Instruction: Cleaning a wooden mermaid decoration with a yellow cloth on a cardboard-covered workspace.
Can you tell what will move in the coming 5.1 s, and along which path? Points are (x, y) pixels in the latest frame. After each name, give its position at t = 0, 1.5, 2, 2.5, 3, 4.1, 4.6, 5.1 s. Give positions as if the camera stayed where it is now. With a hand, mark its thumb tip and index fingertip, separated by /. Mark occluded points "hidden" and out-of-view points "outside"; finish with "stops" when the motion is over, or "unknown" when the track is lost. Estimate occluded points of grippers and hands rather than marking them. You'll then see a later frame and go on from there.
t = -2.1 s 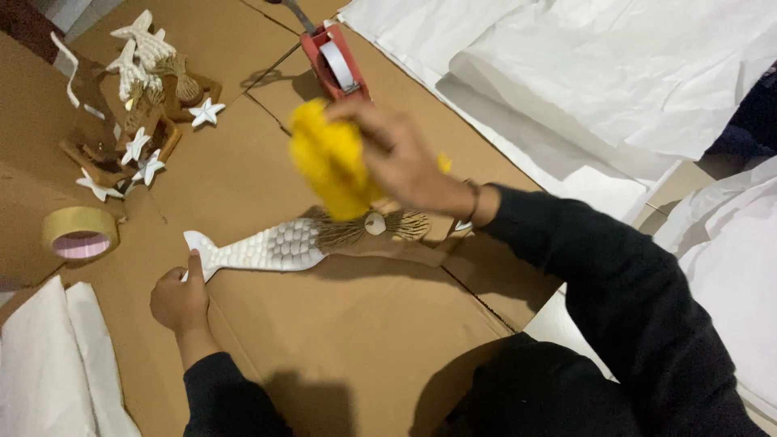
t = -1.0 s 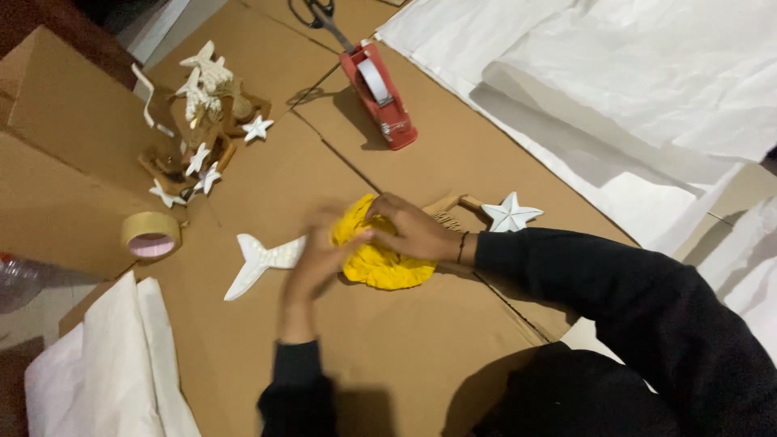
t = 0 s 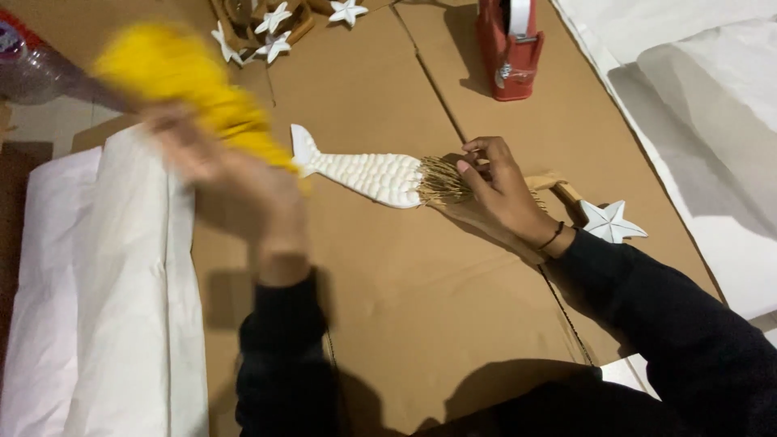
yellow cloth: (188, 91) (360, 152) (336, 137) (388, 139) (319, 127) (314, 126) (276, 135) (304, 130)
left hand: (170, 113)/(164, 106) (352, 168)/(350, 149) (365, 166)/(344, 150) (385, 183)/(393, 165) (296, 162)/(296, 153) (297, 157)/(295, 145) (264, 156)/(257, 153) (314, 159)/(314, 150)
right hand: (464, 163)/(465, 150) (454, 179)/(461, 157) stops

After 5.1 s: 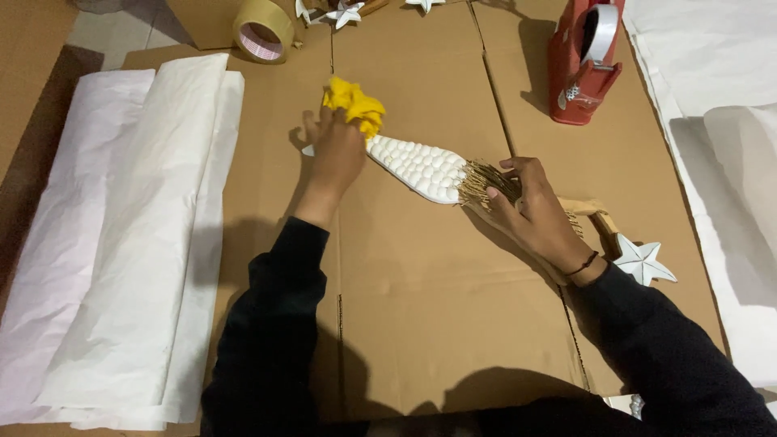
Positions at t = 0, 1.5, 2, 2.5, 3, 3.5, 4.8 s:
yellow cloth: (354, 107) (415, 135) (425, 158) (426, 157) (428, 155) (421, 142) (434, 157)
left hand: (356, 137)/(358, 128) (418, 155)/(401, 136) (433, 178)/(413, 163) (439, 179)/(424, 166) (431, 183)/(425, 165) (433, 156)/(418, 151) (445, 180)/(431, 173)

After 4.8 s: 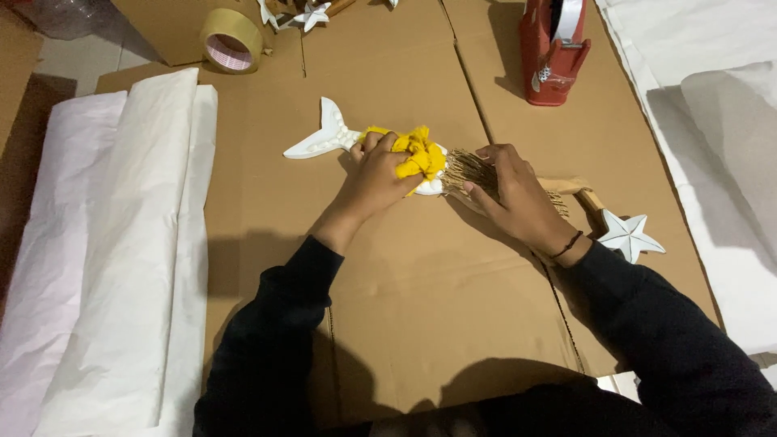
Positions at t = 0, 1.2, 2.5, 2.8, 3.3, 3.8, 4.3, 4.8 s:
yellow cloth: (414, 152) (396, 144) (415, 147) (369, 126) (301, 114) (351, 123) (454, 165) (531, 178)
left hand: (428, 175)/(414, 168) (404, 157)/(385, 148) (411, 174)/(419, 147) (358, 146)/(358, 121) (289, 135)/(282, 110) (356, 151)/(376, 122) (447, 171)/(451, 128) (466, 220)/(467, 161)
right hand: (469, 186)/(479, 156) (466, 188)/(477, 158) (466, 189)/(477, 157) (464, 188)/(475, 156) (464, 191)/(474, 156) (466, 191)/(475, 157) (444, 236)/(452, 185) (565, 163)/(550, 135)

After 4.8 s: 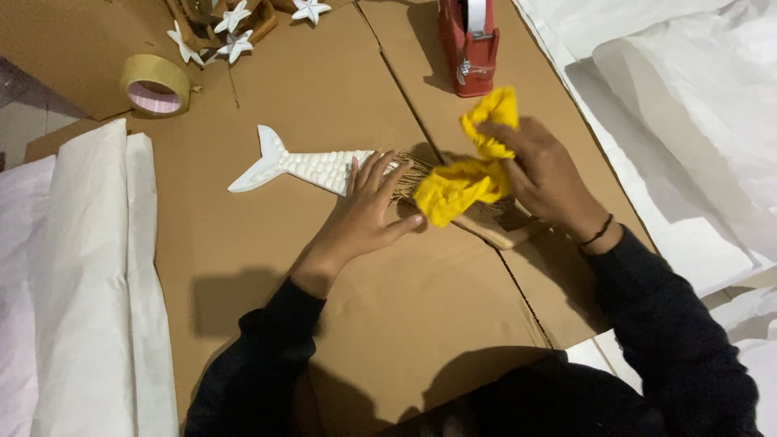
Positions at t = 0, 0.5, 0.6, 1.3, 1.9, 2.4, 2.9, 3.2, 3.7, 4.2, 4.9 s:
yellow cloth: (471, 170) (542, 188) (491, 199) (552, 213) (482, 242) (560, 193) (571, 165) (490, 165) (491, 159) (486, 165) (524, 149)
left hand: (420, 221)/(409, 164) (416, 207)/(408, 167) stops
right hand: (498, 150)/(480, 126) (578, 159)/(564, 140) (500, 227)/(487, 195) (571, 232)/(584, 193) (498, 265)/(496, 254) (569, 210)/(563, 184) (589, 180)/(594, 160) (511, 184)/(493, 163) (510, 171)/(493, 155) (503, 179)/(476, 175) (552, 162)/(532, 155)

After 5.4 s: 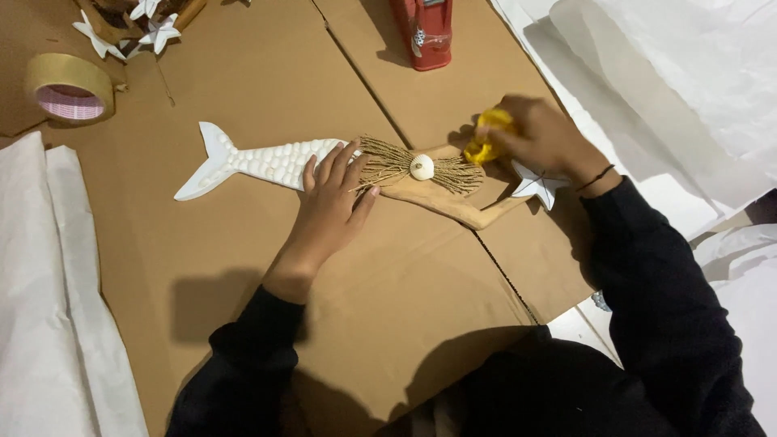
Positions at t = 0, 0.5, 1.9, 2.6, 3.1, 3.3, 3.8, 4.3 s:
yellow cloth: (488, 136) (493, 136) (495, 142) (501, 148) (513, 160) (561, 124) (505, 161) (569, 168)
right hand: (488, 133)/(490, 127) (491, 156)/(491, 127) (491, 167)/(495, 143) (498, 185)/(494, 169) (495, 211)/(484, 189) (575, 128)/(585, 98) (504, 197)/(496, 171) (581, 148)/(591, 165)

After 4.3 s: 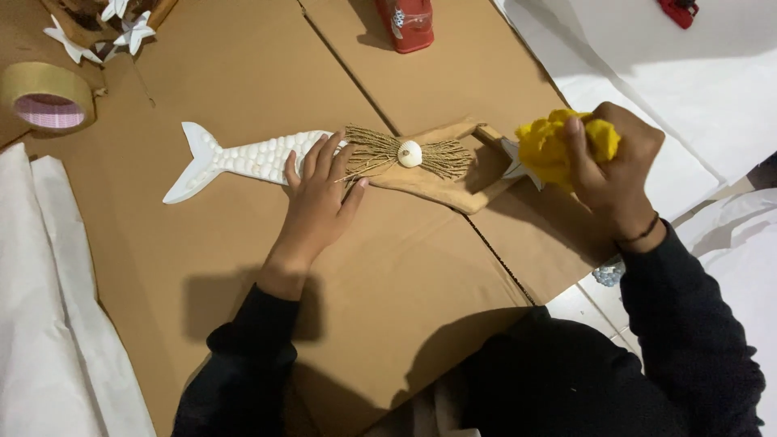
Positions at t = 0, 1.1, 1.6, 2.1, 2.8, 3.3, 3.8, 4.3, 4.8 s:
yellow cloth: (559, 146) (507, 143) (512, 139) (511, 110) (513, 76) (575, 45) (406, 157) (420, 147) (380, 146)
wooden mermaid with white tail: (352, 155) (351, 155) (353, 153) (356, 155) (360, 147) (360, 171) (357, 180) stops
left hand: (366, 183)/(355, 149) (368, 185)/(355, 145) (315, 197)/(287, 139) (320, 197)/(286, 154) (312, 190)/(265, 183) (285, 157)/(257, 189) (300, 162)/(279, 149) (402, 181)/(408, 162) (369, 177)/(356, 157)
right hand: (570, 124)/(581, 141) (508, 198)/(505, 152) (514, 183)/(505, 138) (528, 160)/(515, 83) (537, 96)/(535, 67) (599, 56)/(606, 47) (447, 194)/(421, 162) (484, 196)/(462, 152) (707, 251)/(702, 250)

